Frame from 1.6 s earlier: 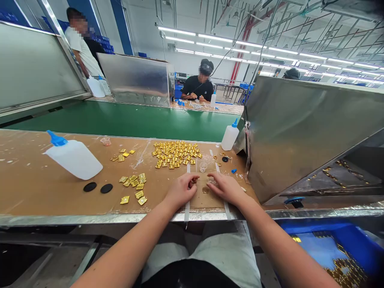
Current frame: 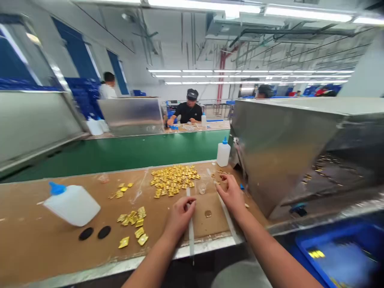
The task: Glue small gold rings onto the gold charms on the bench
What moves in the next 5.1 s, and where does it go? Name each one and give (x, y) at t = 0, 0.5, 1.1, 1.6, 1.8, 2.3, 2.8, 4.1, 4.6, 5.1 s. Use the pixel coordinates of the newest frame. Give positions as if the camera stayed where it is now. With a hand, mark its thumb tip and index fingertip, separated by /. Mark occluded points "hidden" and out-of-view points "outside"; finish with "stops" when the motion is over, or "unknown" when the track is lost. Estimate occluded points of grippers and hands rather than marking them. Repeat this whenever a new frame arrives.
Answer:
small clear plastic glue cup: (202, 188) (202, 188) (199, 194) (200, 203) (199, 204) (201, 204) (196, 203) (202, 205) (195, 202) (195, 202)
thin wooden toothpick: hidden (219, 186) hidden hidden hidden hidden (214, 201) (208, 201) (212, 202) (211, 202)
right hand: (220, 185)/(221, 177) (220, 189)/(221, 182) (199, 199)/(199, 189) (204, 200)/(206, 200) (205, 200)/(208, 207) (208, 199)/(214, 209) (216, 199)/(223, 205) (211, 199)/(218, 208) (214, 200)/(221, 207) (214, 199)/(220, 207)

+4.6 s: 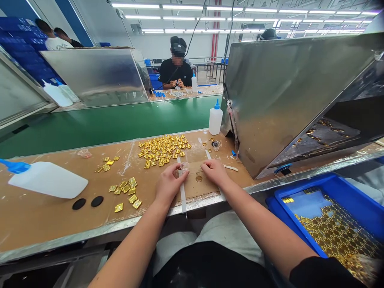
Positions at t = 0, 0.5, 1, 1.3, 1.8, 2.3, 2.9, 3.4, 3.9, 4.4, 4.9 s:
small clear plastic glue cup: (183, 169) (184, 169) (186, 170) (191, 172) (186, 169) stops

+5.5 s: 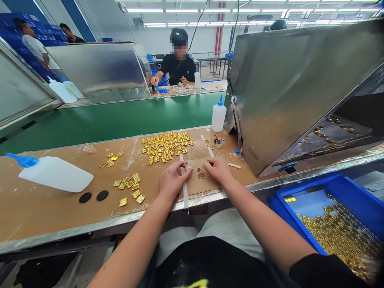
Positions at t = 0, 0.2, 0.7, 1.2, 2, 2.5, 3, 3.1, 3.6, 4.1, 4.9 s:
small clear plastic glue cup: (188, 166) (188, 166) (188, 167) (192, 168) (195, 168) (199, 166) stops
right hand: (205, 164)/(212, 169) (206, 164)/(212, 169) (206, 164)/(213, 169) (194, 164)/(203, 172) (196, 166)/(198, 161) (197, 170)/(199, 164) stops

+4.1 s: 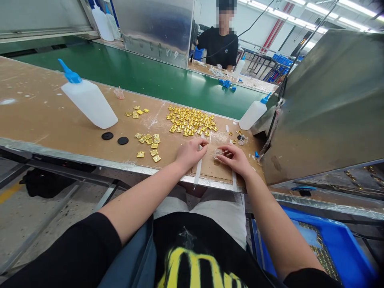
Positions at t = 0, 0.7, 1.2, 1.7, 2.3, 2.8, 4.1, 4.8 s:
right hand: (216, 156)/(217, 150) (215, 157)/(216, 150) (215, 165)/(217, 155) (213, 161)/(214, 150) (215, 157)/(216, 150) (216, 157)/(217, 150) (230, 145)/(222, 146) (231, 143)/(226, 147)

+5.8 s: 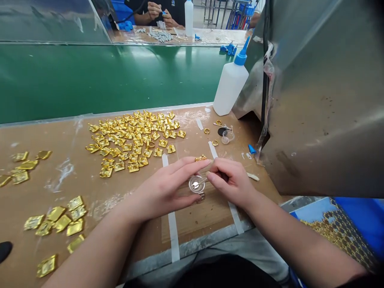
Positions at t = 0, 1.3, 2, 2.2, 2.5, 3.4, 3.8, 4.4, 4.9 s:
small clear plastic glue cup: (197, 184) (181, 169) (184, 169) (184, 168) (185, 169) (195, 184) (180, 169) (182, 167) (183, 168)
left hand: (198, 193)/(210, 163) (184, 172)/(191, 144) (185, 173)/(194, 146) (186, 173)/(195, 147) (186, 174)/(196, 147) (197, 188)/(215, 167) (184, 171)/(197, 147) (185, 169)/(194, 144) (186, 170)/(194, 145)
right hand: (206, 175)/(216, 182) (206, 172)/(216, 182) (204, 172)/(214, 181) (204, 173)/(215, 182) (203, 174)/(214, 183) (204, 180)/(215, 189) (213, 165)/(222, 176) (206, 171)/(215, 181) (209, 172)/(218, 181)

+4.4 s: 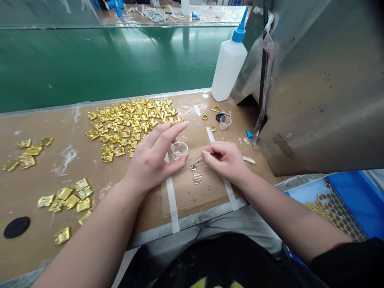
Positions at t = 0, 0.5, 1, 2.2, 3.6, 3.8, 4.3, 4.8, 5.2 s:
small clear plastic glue cup: (179, 150) (181, 151) (181, 150) (186, 151) (184, 151) (184, 151) (184, 151) (188, 160) hidden
left hand: (182, 152)/(189, 124) (183, 152)/(189, 125) (184, 152)/(188, 123) (189, 159)/(191, 126) (185, 156)/(192, 127) (185, 156)/(193, 128) (185, 157)/(194, 129) (189, 163)/(205, 140) (194, 168)/(218, 154)
right hand: (203, 154)/(212, 163) (206, 155)/(215, 163) (208, 156)/(218, 164) (207, 156)/(217, 164) (207, 154)/(217, 162) (207, 154)/(217, 162) (206, 160)/(217, 167) (213, 152)/(222, 164) (203, 160)/(213, 167)

